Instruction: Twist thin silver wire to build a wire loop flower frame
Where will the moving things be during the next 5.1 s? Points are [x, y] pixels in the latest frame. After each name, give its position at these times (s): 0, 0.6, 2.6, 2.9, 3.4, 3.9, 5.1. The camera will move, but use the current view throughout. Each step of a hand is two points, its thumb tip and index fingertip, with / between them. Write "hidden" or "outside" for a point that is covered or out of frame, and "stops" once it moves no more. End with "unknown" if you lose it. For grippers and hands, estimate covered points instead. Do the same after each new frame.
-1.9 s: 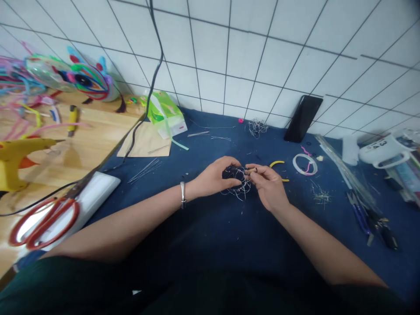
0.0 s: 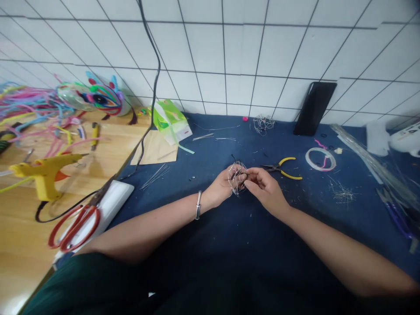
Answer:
silver wire loop flower frame: [237, 178] [247, 169] [256, 97] [253, 103] [260, 105] [260, 106] [262, 108]
left hand: [248, 176]/[247, 174] [238, 166]/[238, 166] [254, 104]/[253, 99] [249, 105]/[244, 105] [245, 105]/[241, 95] [241, 97]/[239, 100] [254, 123]/[250, 118]
right hand: [247, 183]/[245, 173] [258, 173]/[256, 172] [257, 102]/[258, 111] [257, 102]/[259, 113] [271, 91]/[266, 102] [274, 94]/[262, 104] [277, 97]/[272, 99]

